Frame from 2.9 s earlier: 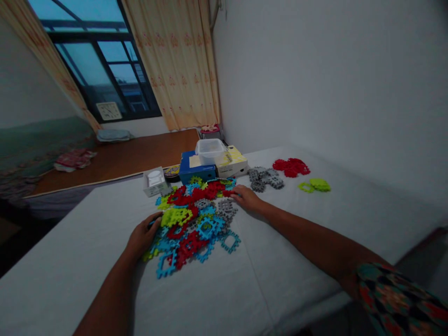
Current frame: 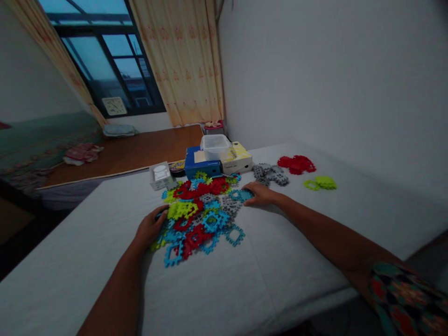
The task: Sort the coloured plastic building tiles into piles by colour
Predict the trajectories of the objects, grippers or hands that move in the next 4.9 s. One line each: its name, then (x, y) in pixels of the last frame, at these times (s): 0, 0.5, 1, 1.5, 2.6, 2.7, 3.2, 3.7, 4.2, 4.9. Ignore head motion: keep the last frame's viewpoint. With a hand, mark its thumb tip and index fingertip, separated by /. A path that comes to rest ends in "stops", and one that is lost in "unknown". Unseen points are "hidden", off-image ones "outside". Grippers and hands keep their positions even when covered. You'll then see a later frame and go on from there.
blue square tile: (246, 195) (273, 203) (307, 199) (287, 200) (284, 204) (284, 204) hidden hidden hidden hidden
blue square frame tile: (235, 196) (235, 196) (235, 196) (235, 196) (285, 201) (284, 201) (284, 204) (284, 204) hidden hidden
blue gear tile: (211, 219) (211, 219) (211, 219) (211, 219) (211, 219) (211, 219) (211, 219) (217, 220) (282, 199) (283, 201)
right hand: (245, 205)/(240, 190) (275, 212)/(270, 195) (306, 208)/(302, 195) (291, 209)/(285, 196) (289, 210)/(281, 197) (287, 209)/(279, 196) (234, 230)/(222, 215) (223, 235)/(213, 213) (283, 210)/(278, 195) (209, 224)/(208, 210)

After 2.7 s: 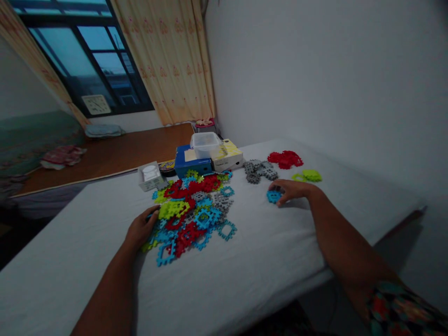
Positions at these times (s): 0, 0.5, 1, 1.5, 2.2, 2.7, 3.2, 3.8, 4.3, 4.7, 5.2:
blue gear tile: (204, 217) (204, 217) (209, 217) (272, 194) (273, 195) (273, 195) (273, 195) hidden hidden hidden hidden
green square frame tile: hidden hidden hidden (201, 212) (203, 212) (276, 172) (297, 176) stops
blue square frame tile: (227, 191) (227, 191) (227, 191) (227, 191) (227, 191) (227, 191) (227, 191) (226, 191) (235, 183) (273, 194) (266, 192)
right hand: (277, 203)/(269, 190) (226, 226)/(214, 212) (215, 231)/(206, 211) (274, 204)/(269, 190) (202, 222)/(200, 208) (279, 179)/(275, 168) (300, 181)/(295, 171) (231, 200)/(222, 193) (238, 192)/(234, 182) (278, 202)/(270, 190) (268, 204)/(262, 187)

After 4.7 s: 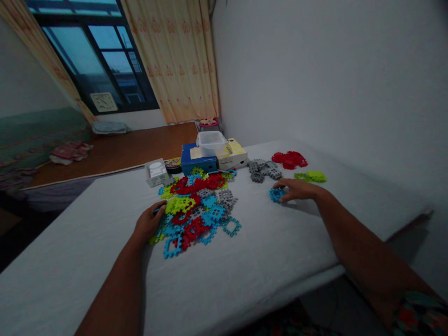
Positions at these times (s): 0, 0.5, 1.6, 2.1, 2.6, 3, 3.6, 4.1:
blue plastic tile: (209, 202) (209, 202) (271, 179) (286, 195) stops
teal square frame tile: (231, 226) (231, 226) (231, 226) (231, 226) (231, 226) (231, 226) (241, 225) (281, 192)
right hand: (282, 201)/(274, 189) (272, 203)/(266, 186) (268, 186)/(266, 174) (280, 189)/(283, 192) (287, 201)/(283, 191) (245, 216)/(236, 206) (245, 233)/(234, 217) (284, 198)/(281, 189)

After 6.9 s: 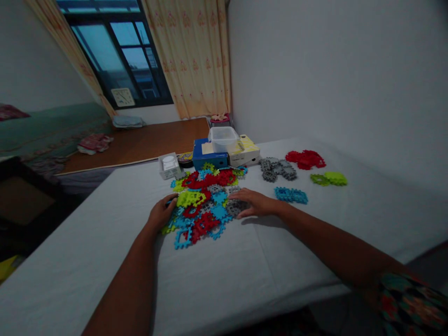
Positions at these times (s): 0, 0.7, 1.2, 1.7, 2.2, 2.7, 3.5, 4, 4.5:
grey square tile: (240, 203) (242, 196) (283, 173) (284, 175) (287, 175) (289, 174) hidden hidden hidden
grey square frame tile: (233, 210) (233, 210) (233, 210) (233, 210) (233, 210) (235, 208) (284, 174) stops
right hand: (239, 217)/(228, 200) (245, 200)/(242, 196) (284, 172)/(284, 171) (284, 181)/(283, 178) (286, 179)/(284, 178) (241, 216)/(231, 201) (284, 181)/(280, 171) (279, 178)/(275, 174) (238, 216)/(229, 209)

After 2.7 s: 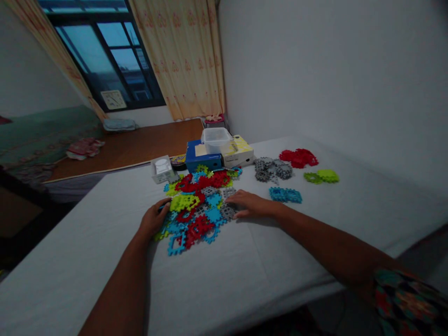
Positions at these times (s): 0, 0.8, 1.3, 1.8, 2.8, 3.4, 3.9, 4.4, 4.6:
grey square frame tile: (229, 211) (277, 174) (276, 175) (276, 176) hidden hidden hidden hidden hidden
grey square tile: hidden (231, 206) (231, 206) (231, 205) (275, 174) (276, 174) hidden hidden hidden
grey square tile: (229, 193) (229, 193) (229, 193) (229, 193) (229, 193) (229, 193) (240, 195) (277, 171) (276, 172)
right hand: (236, 218)/(226, 203) (278, 181)/(274, 171) (273, 177)/(269, 174) (233, 219)/(224, 211) (274, 181)/(272, 174) (234, 206)/(227, 198) (244, 199)/(239, 188) (275, 176)/(276, 168) (274, 179)/(275, 172)

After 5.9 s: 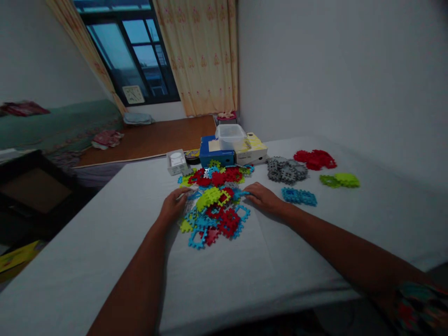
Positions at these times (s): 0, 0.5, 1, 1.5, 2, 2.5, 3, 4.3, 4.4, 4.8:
solid blue square tile: (240, 194) (264, 196) (271, 178) (315, 194) (306, 198) stops
lime green frame tile: (223, 197) (223, 197) (223, 197) (223, 197) (223, 197) (214, 201) (222, 195) (326, 184) stops
lime green gear tile: (211, 194) (211, 194) (211, 194) (211, 194) (211, 194) (211, 194) (211, 194) (211, 194) (206, 208) (210, 204)
left hand: (190, 195)/(191, 192) (183, 198)/(186, 195) (182, 198)/(185, 195) (183, 198)/(186, 194) (182, 199)/(187, 194) (186, 199)/(189, 194) (183, 198)/(187, 194) (184, 199)/(188, 194) (184, 198)/(188, 194) (193, 213)/(196, 199)
right hand: (245, 198)/(240, 196) (263, 189)/(256, 187) (270, 184)/(266, 176) (314, 198)/(313, 191) (254, 209)/(248, 202) (214, 209)/(208, 199) (219, 206)/(215, 193) (221, 212)/(213, 201) (209, 213)/(204, 200) (212, 207)/(205, 193)

